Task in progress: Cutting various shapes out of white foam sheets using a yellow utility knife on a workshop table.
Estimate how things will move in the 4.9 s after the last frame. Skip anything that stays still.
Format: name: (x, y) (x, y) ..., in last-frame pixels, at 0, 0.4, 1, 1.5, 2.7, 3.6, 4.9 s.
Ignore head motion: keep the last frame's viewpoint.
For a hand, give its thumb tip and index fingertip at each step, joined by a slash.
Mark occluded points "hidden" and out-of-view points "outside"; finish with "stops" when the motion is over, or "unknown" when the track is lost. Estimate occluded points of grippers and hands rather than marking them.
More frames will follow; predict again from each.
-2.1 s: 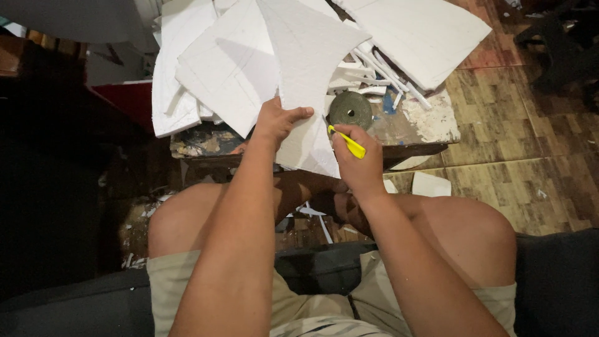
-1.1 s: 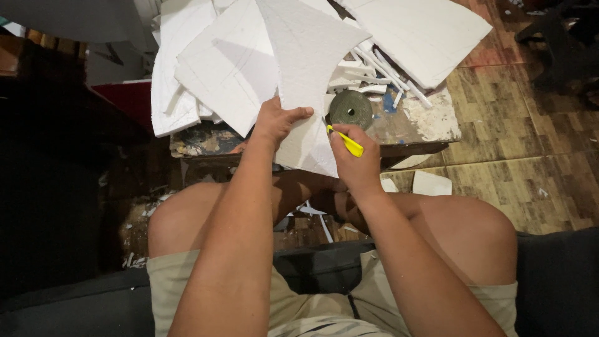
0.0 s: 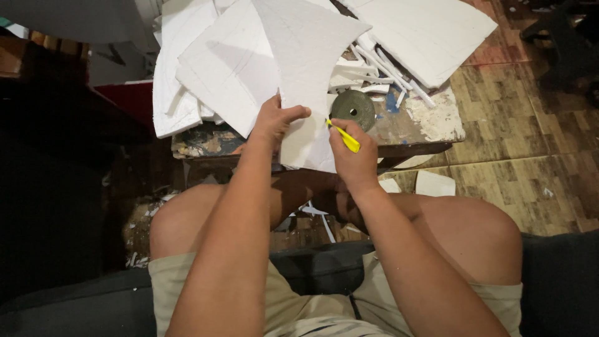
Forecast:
yellow utility knife: (346, 138) (351, 125) (346, 122) (344, 122) (351, 132) (349, 134) (344, 134)
large curved white foam piece: (306, 64) (315, 50) (310, 51) stops
right hand: (335, 131)/(331, 121) (341, 115)/(341, 103) (335, 113)/(335, 102) (335, 113)/(334, 103) (340, 123)/(339, 114) (338, 127)/(336, 117) (334, 127)/(333, 118)

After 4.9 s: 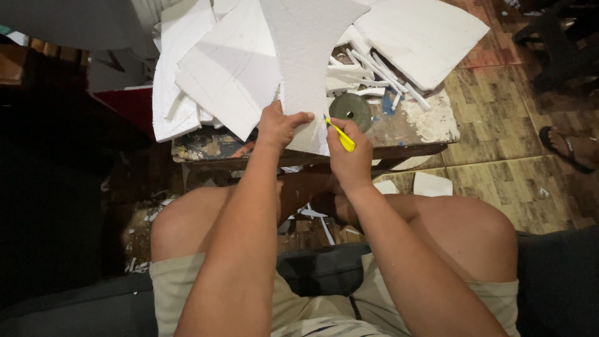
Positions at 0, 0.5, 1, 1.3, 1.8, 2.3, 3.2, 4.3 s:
yellow utility knife: (342, 136) (345, 142) (344, 149) (344, 149) (344, 147) (343, 144) (343, 143) (346, 161)
right hand: (332, 129)/(331, 120) (335, 134)/(334, 126) (335, 142)/(335, 133) (335, 141)/(334, 132) (334, 138)/(334, 131) (332, 137)/(332, 128) (333, 136)/(332, 128) (336, 154)/(335, 146)

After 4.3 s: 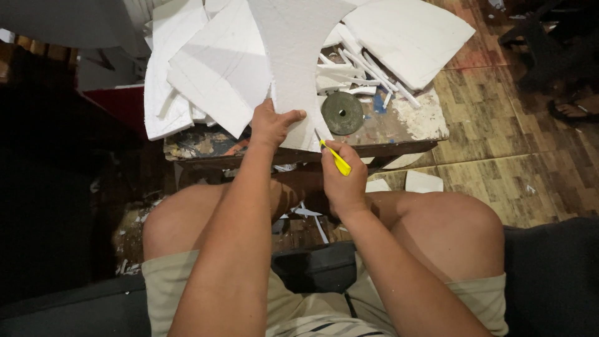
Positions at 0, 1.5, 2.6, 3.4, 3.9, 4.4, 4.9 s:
yellow utility knife: (337, 158) (332, 162) (331, 160) (335, 166) (335, 170) (333, 166) (330, 167)

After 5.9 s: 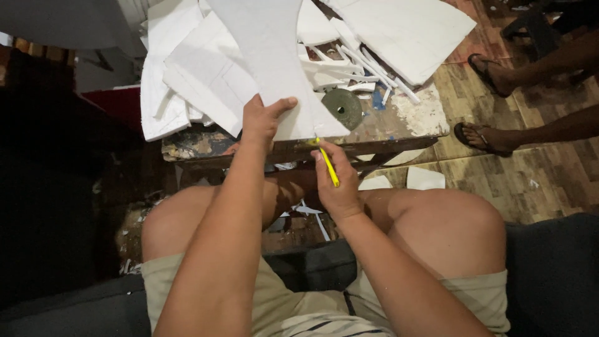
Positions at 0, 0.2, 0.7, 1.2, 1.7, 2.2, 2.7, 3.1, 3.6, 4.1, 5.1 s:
yellow utility knife: (328, 165) (334, 159) (366, 138) (376, 128) (388, 114) (383, 134) (377, 134) (382, 135) (372, 138) (384, 135) (378, 137)
large curved white foam piece: (273, 49) (268, 46) (218, 66) (246, 126) (236, 123) (275, 158) (267, 173) (267, 166) (275, 164) (195, 175) (230, 161)
small tapered white foam offcut: hidden hidden hidden hidden (355, 70) (315, 55) (248, 66) (225, 69) (250, 99) stops
left hand: (294, 101)/(277, 99) (291, 84)/(273, 84) (276, 93)/(265, 94) (356, 178)/(348, 184) (336, 103)/(319, 92) (320, 81)/(298, 82) (261, 67)/(249, 76) (234, 68)/(222, 76) (335, 112)/(309, 78) (317, 168)/(304, 117) (317, 160)/(307, 106)
right hand: (319, 156)/(319, 144) (327, 150)/(325, 136) (344, 124)/(352, 116) (345, 118)/(362, 106) (357, 103)/(368, 92) (351, 126)/(363, 114) (351, 128)/(363, 118) (355, 128)/(368, 118) (346, 128)/(359, 118) (374, 114)/(364, 107) (365, 126)/(367, 109)

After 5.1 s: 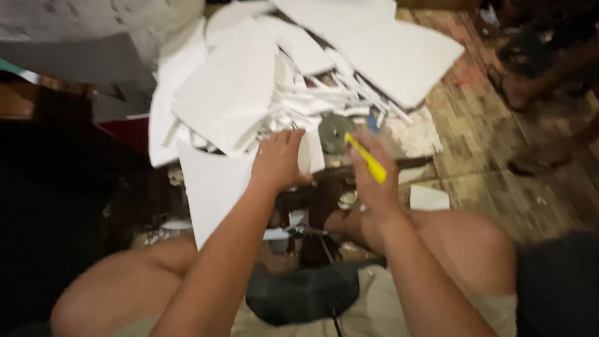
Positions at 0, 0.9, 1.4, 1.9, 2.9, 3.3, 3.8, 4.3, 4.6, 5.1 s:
yellow utility knife: (367, 159) (345, 157) (337, 157) (332, 151) (321, 148) (321, 148) (323, 146) (322, 149) (322, 151) (325, 153)
left hand: (312, 182)/(302, 131) (324, 178)/(298, 129) (319, 180)/(301, 130) stops
right hand: (355, 149)/(356, 133) (344, 172)/(350, 158) (335, 166)/(336, 150) (334, 164)/(334, 147) (327, 168)/(324, 150) (328, 170)/(325, 151) (330, 166)/(327, 148) (330, 169)/(325, 151) stops

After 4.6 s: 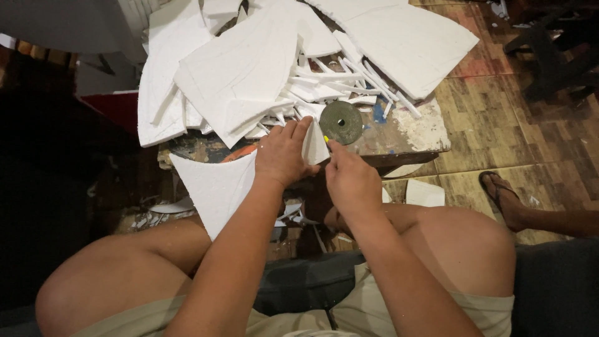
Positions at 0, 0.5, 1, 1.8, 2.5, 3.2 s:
yellow utility knife: (327, 140) (329, 144) (327, 139) (326, 139) (329, 148) (334, 155)

